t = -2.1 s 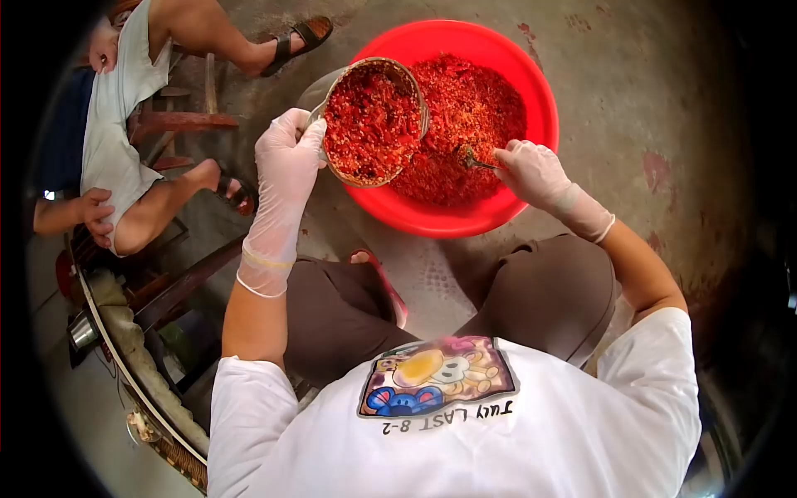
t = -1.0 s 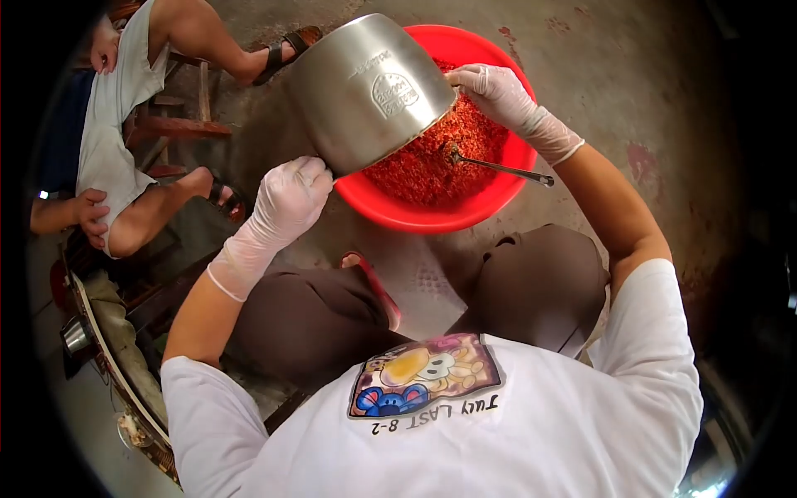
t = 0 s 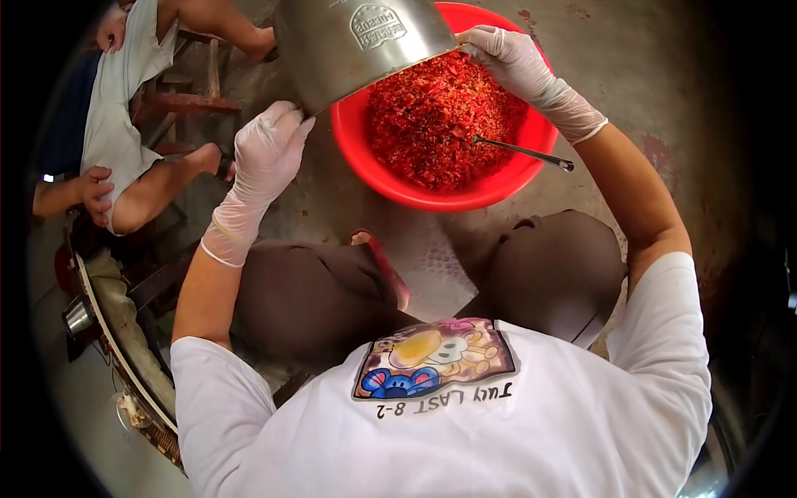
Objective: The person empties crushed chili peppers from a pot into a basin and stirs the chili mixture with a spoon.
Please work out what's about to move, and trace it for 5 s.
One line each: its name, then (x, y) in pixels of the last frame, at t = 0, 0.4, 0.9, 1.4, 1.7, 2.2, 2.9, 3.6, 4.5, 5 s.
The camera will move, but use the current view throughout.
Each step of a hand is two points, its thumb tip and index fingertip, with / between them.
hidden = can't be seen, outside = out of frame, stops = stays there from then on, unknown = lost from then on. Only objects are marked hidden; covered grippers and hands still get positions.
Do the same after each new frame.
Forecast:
steel chopper pot: (361, 44) (358, 35) (377, 73) (346, 77) (335, 66) (314, 69) (307, 68) (361, 60) (371, 48) (363, 64)
long metal spoon: (519, 149) (519, 149) (519, 149) (519, 149) (509, 156) (501, 142) (487, 83) (401, 70) (413, 65) (401, 34)
left hand: (306, 120)/(300, 119) (301, 114)/(292, 108) (311, 92)/(307, 93) (291, 97)/(299, 93) (281, 89)/(288, 89) (262, 92)/(268, 91) (259, 93)/(265, 91) (304, 76)/(305, 70) (316, 75)/(313, 74) (309, 74)/(301, 64)
right hand: (466, 53)/(455, 38) (471, 41)/(461, 26) (458, 66)/(449, 66) (529, 136)/(536, 127) (535, 162)/(523, 140) (539, 164)/(522, 139) (526, 111)/(515, 110) (418, 63)/(396, 43) (472, 98)/(440, 62) (472, 72)/(433, 38)

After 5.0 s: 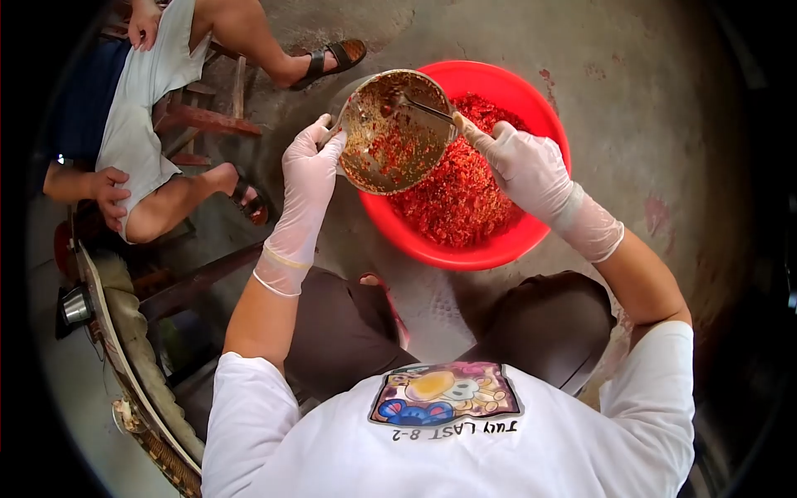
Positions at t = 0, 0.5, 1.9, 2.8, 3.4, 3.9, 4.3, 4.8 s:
steel chopper pot: (392, 131) (391, 132) (393, 136) (391, 125) (371, 111) (331, 109) (326, 107) (322, 108)
long metal spoon: (433, 112) (427, 126) (436, 113) (421, 116) (507, 169) (403, 173) (497, 135) (506, 119)
left hand: (340, 134)/(333, 120) (334, 134)/(337, 133) (334, 137)/(338, 133) (339, 129)/(333, 113) (320, 109)/(311, 98) (275, 121)/(277, 118) stops
right hand: (495, 158)/(463, 120) (489, 161)/(457, 128) (511, 170)/(479, 125) (467, 148)/(442, 113) (561, 204)/(534, 171) (455, 184)/(429, 169) (523, 149)/(513, 136) (531, 112)/(533, 114)

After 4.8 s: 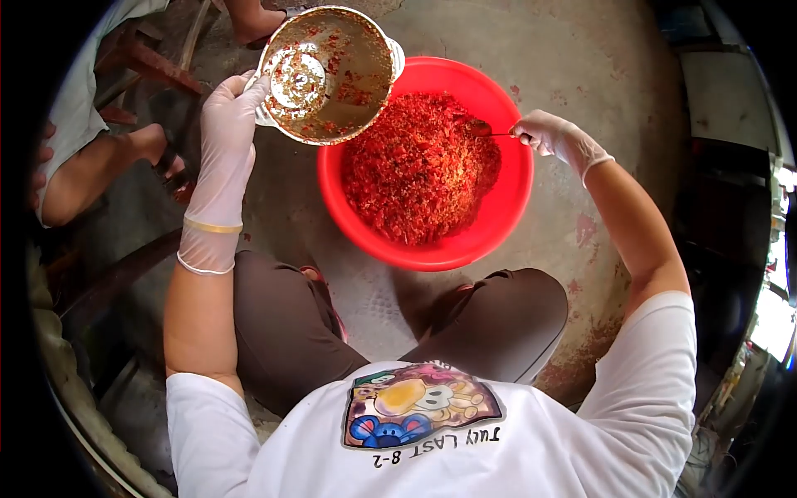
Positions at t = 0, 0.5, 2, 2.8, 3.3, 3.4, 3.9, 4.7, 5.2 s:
steel chopper pot: (326, 75) (322, 76) (329, 72) (346, 65) (329, 62) stops
long metal spoon: (496, 134) (474, 110) (481, 104) (536, 98) (502, 129) (502, 126) (487, 106) (452, 92) (437, 103)
right hand: (515, 132)/(520, 136) (495, 107)/(500, 102) (506, 130)/(494, 117) (547, 136)/(541, 114) (522, 129)/(519, 125) (519, 125)/(519, 120) (503, 102)/(511, 88) (467, 90)/(475, 91) (453, 106)/(454, 111)

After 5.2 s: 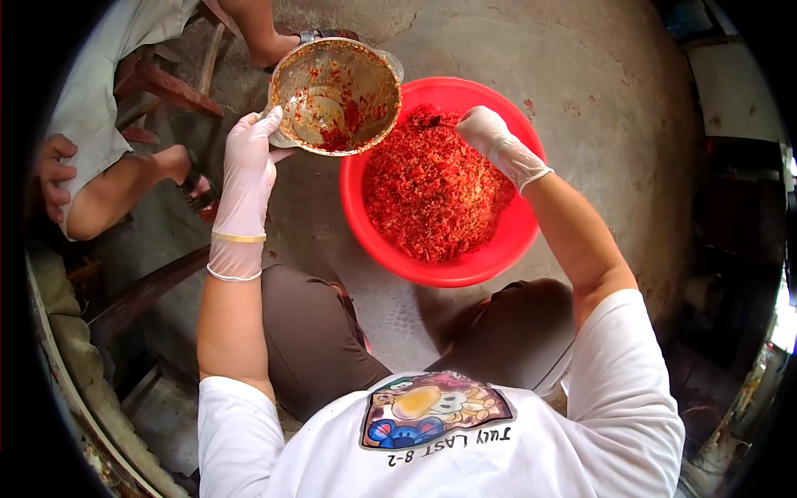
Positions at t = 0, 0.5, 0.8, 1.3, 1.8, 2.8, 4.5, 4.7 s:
steel chopper pot: (335, 96) (331, 97) (333, 98) (342, 102) (358, 99) (263, 142) hidden (200, 186)
long metal spoon: (447, 124) (448, 129) (463, 127) (444, 74) (554, 160) (501, 223) stops
left hand: (275, 106)/(278, 110) (272, 109)/(274, 117) (275, 109)/(277, 115) (277, 112)/(279, 114) (279, 113)/(285, 113) (220, 189)/(227, 191) unknown
right hand: (464, 125)/(466, 130) (468, 140)/(463, 133) (490, 144)/(485, 134) (524, 142)/(502, 98) (588, 229)/(583, 195) (568, 52)/(548, 20) unknown

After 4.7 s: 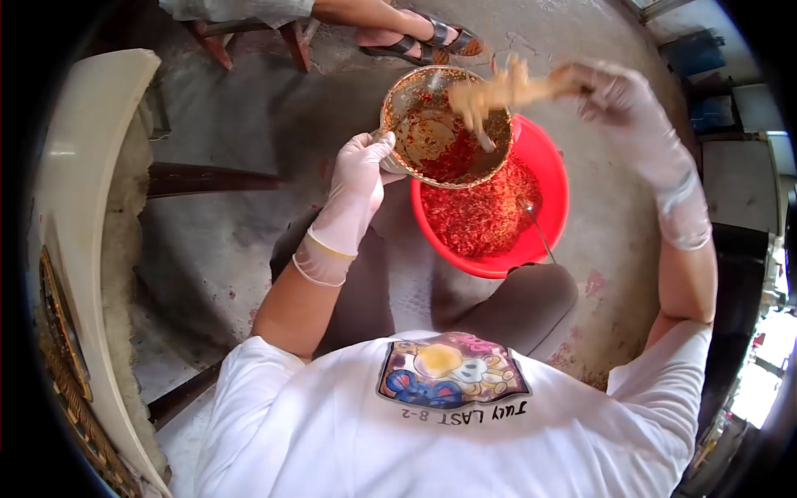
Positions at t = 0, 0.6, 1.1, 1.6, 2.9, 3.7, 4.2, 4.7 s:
steel chopper pot: (446, 126) (453, 135) (461, 140) (466, 142) (477, 142) (459, 133) (427, 131) (421, 138)
long metal spoon: (542, 235) (542, 235) (542, 235) (542, 235) (542, 235) (542, 235) (532, 217) (506, 184)
chopper blade assembly: (501, 95) (447, 139) (450, 140) (456, 140) (470, 143) (450, 140) (415, 139) (412, 142)
left hand: (389, 134)/(391, 137) (405, 132)/(409, 130) (414, 134)/(417, 135) (419, 134)/(423, 134) (431, 137)/(433, 140) (413, 134)/(413, 135) (386, 136)/(387, 137) (380, 138)/(383, 141)
right hand: (564, 97)/(554, 91) (470, 128)/(482, 123) (463, 135)/(479, 131) (461, 139)/(475, 132) (482, 140)/(493, 137) (549, 165)/(554, 163) (541, 247)/(546, 227) (532, 215)/(526, 196)

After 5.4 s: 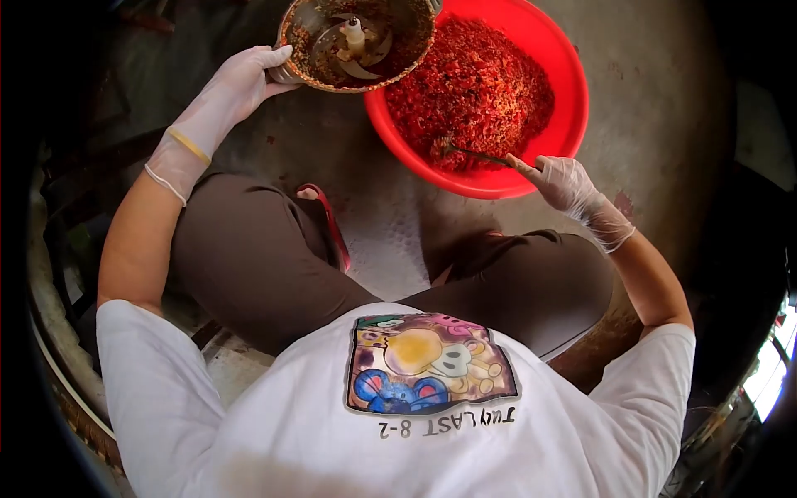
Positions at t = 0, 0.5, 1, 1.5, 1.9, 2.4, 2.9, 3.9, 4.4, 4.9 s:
steel chopper pot: (356, 35) (357, 39) (355, 35) (359, 39) (360, 44) (359, 50) (362, 51) stops
long metal spoon: (478, 153) (456, 144) (464, 103) (458, 148) (454, 121) (499, 171) (503, 170) (505, 175) (517, 172) (520, 179)
right hand: (541, 174)/(506, 153) (515, 162)/(481, 142) (520, 137)/(490, 113) (519, 167)/(487, 147) (520, 152)/(487, 127) (552, 193)/(526, 173) (546, 204)/(532, 182) (540, 203)/(531, 188) (554, 198)/(545, 185) (553, 189)/(541, 193)

